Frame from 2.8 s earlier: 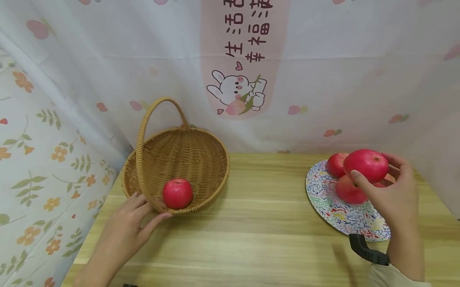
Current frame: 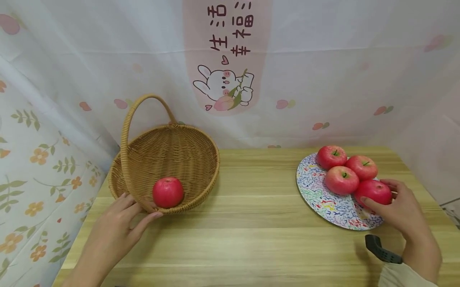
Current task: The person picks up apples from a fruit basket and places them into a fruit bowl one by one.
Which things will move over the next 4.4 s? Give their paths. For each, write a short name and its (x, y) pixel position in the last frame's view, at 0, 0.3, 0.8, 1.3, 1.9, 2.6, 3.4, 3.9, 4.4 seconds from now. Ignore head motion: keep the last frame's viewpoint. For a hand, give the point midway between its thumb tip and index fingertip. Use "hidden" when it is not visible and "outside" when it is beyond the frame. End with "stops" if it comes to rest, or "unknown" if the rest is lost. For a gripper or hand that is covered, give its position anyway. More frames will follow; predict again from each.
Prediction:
right hand: (378, 189) (379, 190) (379, 190) (379, 188) (391, 176) (379, 164) (329, 152) (317, 152) (305, 153)

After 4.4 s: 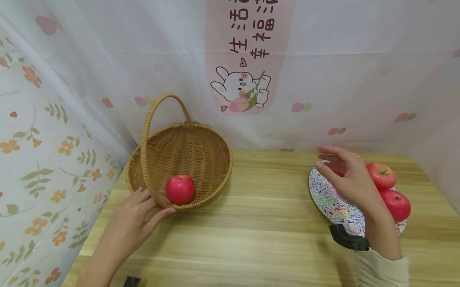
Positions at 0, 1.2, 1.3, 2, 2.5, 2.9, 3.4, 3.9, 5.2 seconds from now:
red apple: (180, 190) (180, 190) (180, 190) (180, 190) (180, 190) (180, 190) (180, 190) (179, 189) (185, 181)
right hand: (319, 157) (246, 148) (240, 147) (196, 151) (174, 160) (167, 165) (169, 178) (170, 186) (180, 184)

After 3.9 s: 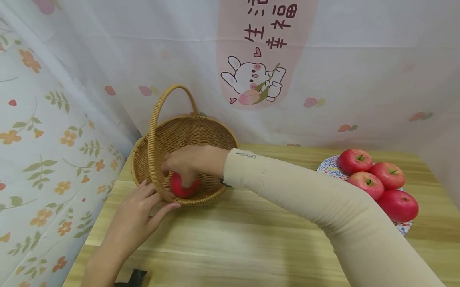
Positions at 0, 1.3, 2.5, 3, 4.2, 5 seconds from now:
red apple: (185, 183) (191, 175) (187, 171) (196, 163) (261, 160) (312, 164)
right hand: (176, 181) (186, 179) (185, 175) (195, 166) (261, 158) (314, 162)

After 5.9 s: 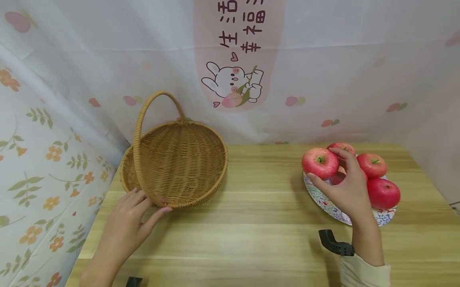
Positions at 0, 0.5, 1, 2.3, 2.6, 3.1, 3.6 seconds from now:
red apple: (320, 163) (328, 172) (341, 185) (356, 205) stops
right hand: (324, 163) (333, 170) (344, 182) (359, 202) stops

